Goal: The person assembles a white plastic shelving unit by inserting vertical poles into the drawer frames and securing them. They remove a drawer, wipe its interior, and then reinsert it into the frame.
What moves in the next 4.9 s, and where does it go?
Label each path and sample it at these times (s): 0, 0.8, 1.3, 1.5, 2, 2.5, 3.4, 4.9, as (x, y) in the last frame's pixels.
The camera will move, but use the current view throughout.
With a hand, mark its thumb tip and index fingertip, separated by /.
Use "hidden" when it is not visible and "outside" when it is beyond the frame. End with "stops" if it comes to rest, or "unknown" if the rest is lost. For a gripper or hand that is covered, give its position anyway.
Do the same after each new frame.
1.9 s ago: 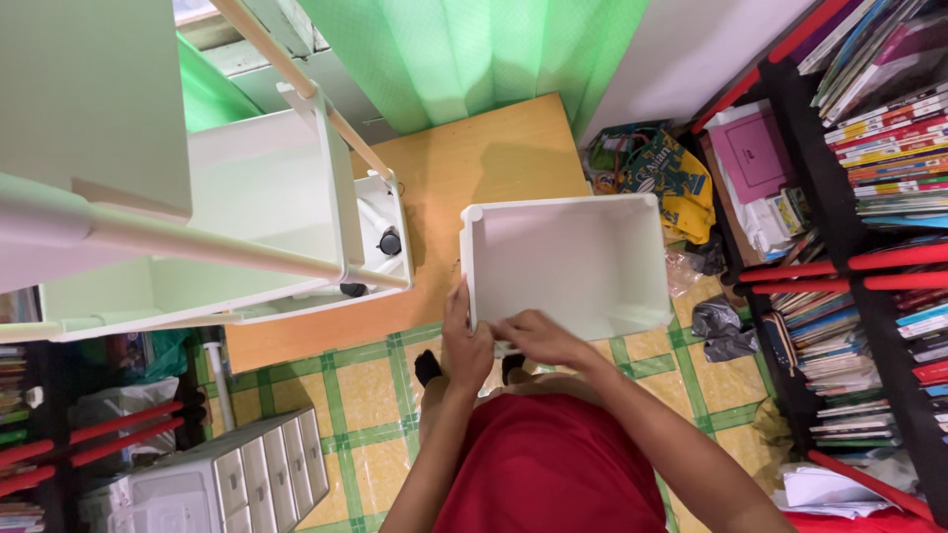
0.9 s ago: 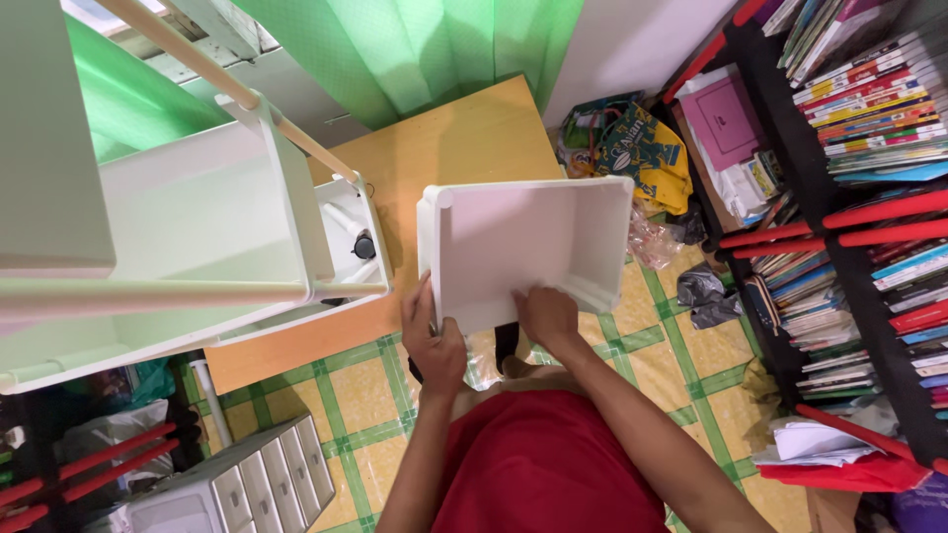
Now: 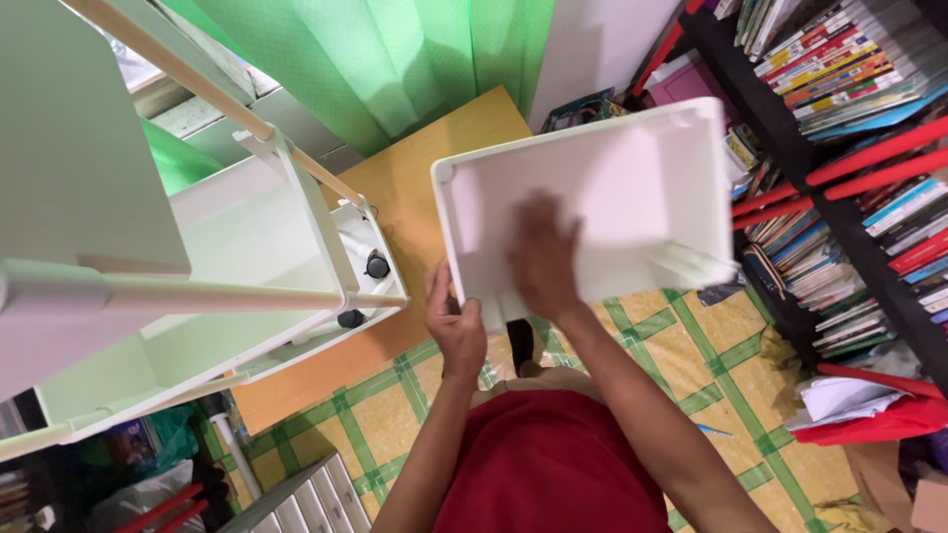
white plastic drawer bin: (585, 212) (561, 220) (567, 232) (579, 232) (584, 229) (573, 240) (602, 250) (565, 217)
left hand: (472, 297)/(453, 252) (454, 290)/(442, 245) (468, 295)/(466, 262) (469, 301)/(467, 264) (470, 305)/(464, 272) (459, 323)/(450, 283) (480, 325)/(472, 287) (469, 292)/(452, 257)
right hand: (513, 252)/(520, 212) (528, 332)/(525, 290) (552, 323)/(572, 275) (543, 320)/(546, 268) (572, 280)/(601, 248) (571, 220)/(595, 199) (516, 235)/(519, 202) (514, 336)/(511, 316)

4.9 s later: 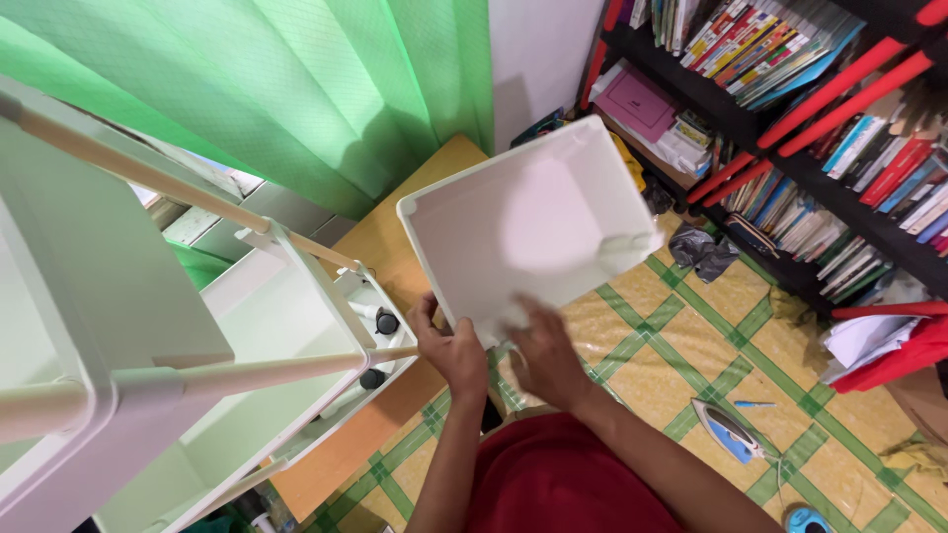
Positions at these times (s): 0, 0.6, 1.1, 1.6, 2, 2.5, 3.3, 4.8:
white plastic drawer bin: (527, 228) (561, 213) (588, 277) (531, 260) (529, 264) (529, 262) (520, 266) (477, 265)
left hand: (461, 318)/(437, 290) (473, 286)/(463, 275) (482, 292)/(501, 298) (462, 296)/(483, 315) (476, 300)/(480, 327) (481, 300)/(484, 327) (462, 308)/(485, 312) (469, 333)/(459, 318)
right hand: (515, 349)/(507, 331) (586, 296)/(586, 288) (686, 236)/(665, 244) (501, 339)/(494, 274) (515, 340)/(492, 284) (525, 377)/(500, 328) (576, 270)/(582, 238) (551, 241)/(539, 259)

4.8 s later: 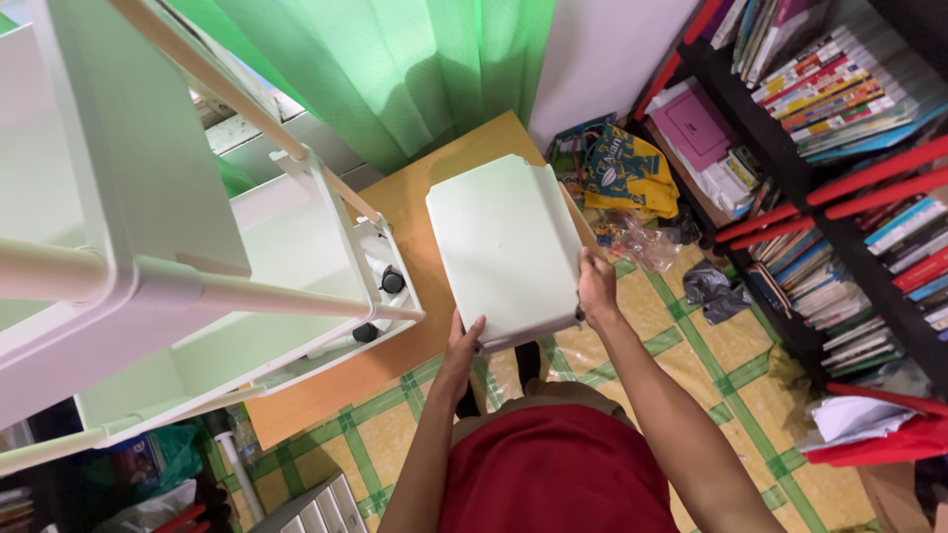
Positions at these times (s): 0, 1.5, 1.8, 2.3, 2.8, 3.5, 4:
white plastic drawer bin: (505, 252) (495, 212) (459, 226) stops
left hand: (480, 317)/(471, 298) (474, 310)/(477, 303) (472, 321)/(478, 315) (418, 363)/(425, 358) (368, 398)/(378, 389) (213, 477)/(218, 446) outside
right hand: (584, 247)/(567, 262) (567, 263)/(566, 254) (562, 270)/(569, 262) (477, 312)/(464, 316) (430, 341)/(419, 340) (283, 325)/(275, 328) outside/(10, 471)

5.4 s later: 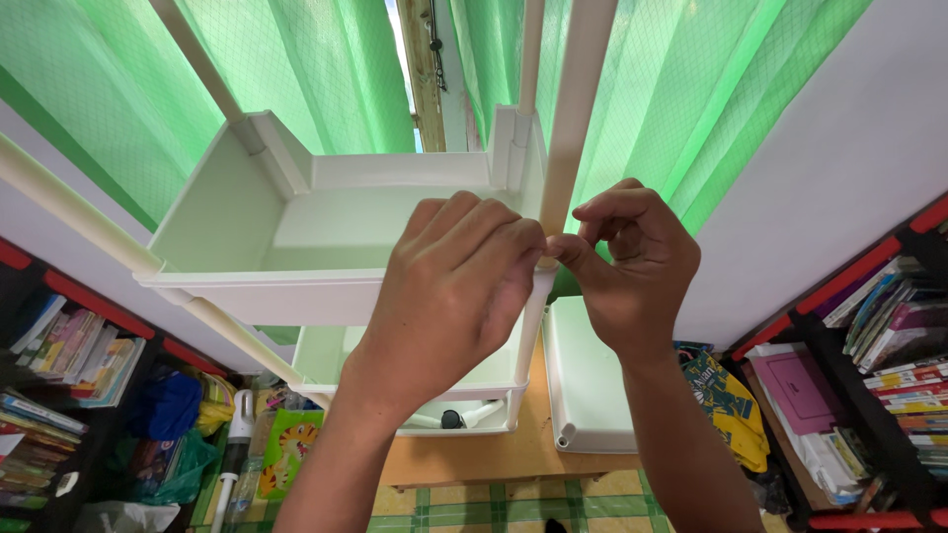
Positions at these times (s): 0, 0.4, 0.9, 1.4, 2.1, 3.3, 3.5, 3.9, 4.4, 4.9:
left hand: (528, 261)/(538, 241) (530, 261)/(521, 227) (529, 284)/(507, 291) (539, 284)/(508, 293) (541, 282)/(507, 296) (528, 281)/(504, 287) (524, 284)/(503, 287) (537, 277)/(510, 283) (532, 287)/(502, 288) (528, 283)/(503, 292)
right hand: (547, 238)/(583, 212) (545, 201)/(580, 151) (578, 169)/(528, 197) (589, 158)/(549, 213) (605, 147)/(549, 211) (483, 195)/(530, 214) (489, 177)/(527, 198) (496, 225)/(561, 210) (489, 211)/(541, 214) (498, 133)/(533, 160)

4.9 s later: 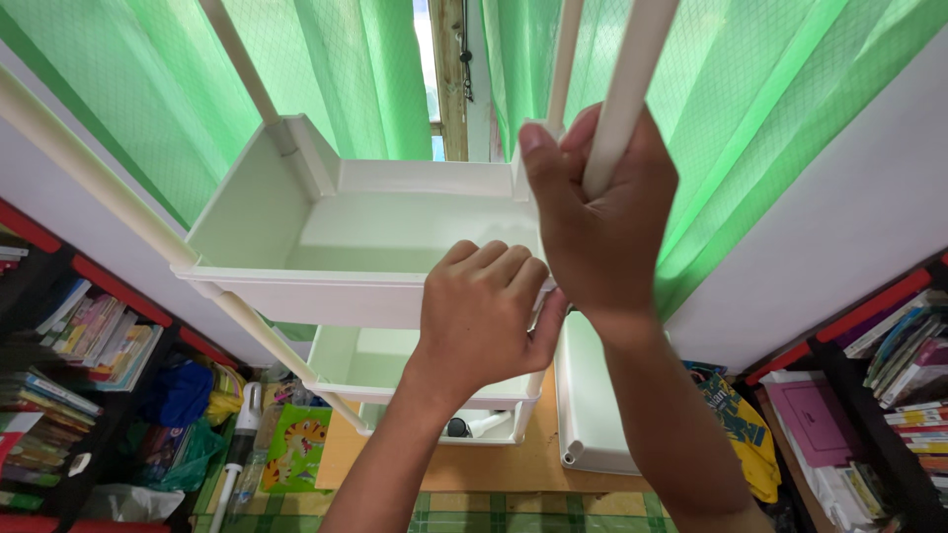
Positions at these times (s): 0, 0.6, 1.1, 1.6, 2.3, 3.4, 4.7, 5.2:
white tiered shelving unit: (388, 293) (387, 289) (391, 290) (393, 292) (399, 291) (369, 299) (358, 283) (368, 284)
cream plastic pole: (619, 111) (644, 105) (646, 108) (629, 99) (656, 101) (660, 113) (609, 123) (633, 109)
right hand: (539, 136)/(574, 165) (551, 178)/(586, 201) (558, 180)/(592, 194) (553, 141)/(586, 164) (566, 169)/(594, 194) (574, 195)/(588, 228) (553, 102)/(588, 185) (573, 95)/(603, 179)

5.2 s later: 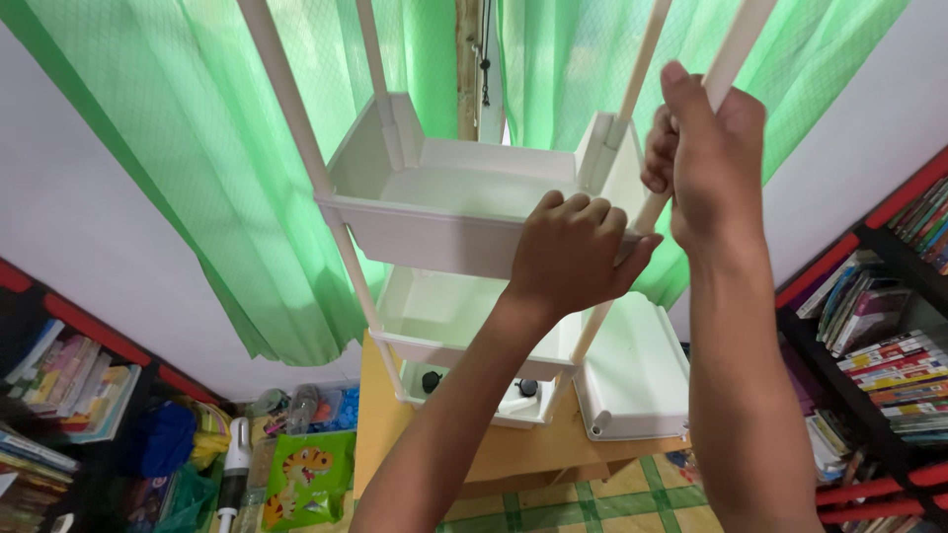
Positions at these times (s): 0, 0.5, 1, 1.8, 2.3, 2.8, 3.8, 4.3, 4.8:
white tiered shelving unit: (474, 249) (496, 243) (535, 248) stops
cream plastic pole: (714, 92) (705, 76) (689, 85) (688, 87) (674, 104) (683, 101) stops
left hand: (654, 238)/(602, 244) (637, 248)/(612, 246) (648, 241)/(632, 220) (652, 226)/(611, 248) (649, 225)/(610, 245) (656, 222)/(616, 243) (651, 227)/(609, 246) (645, 228)/(610, 243) (656, 223)/(614, 240)
right hand: (668, 85)/(689, 143) (629, 148)/(643, 180) (628, 163)/(647, 184) (642, 163)/(668, 188) (632, 164)/(640, 184) (639, 148)/(667, 180) (634, 141)/(648, 179) (631, 160)/(640, 183) (639, 154)/(661, 187)

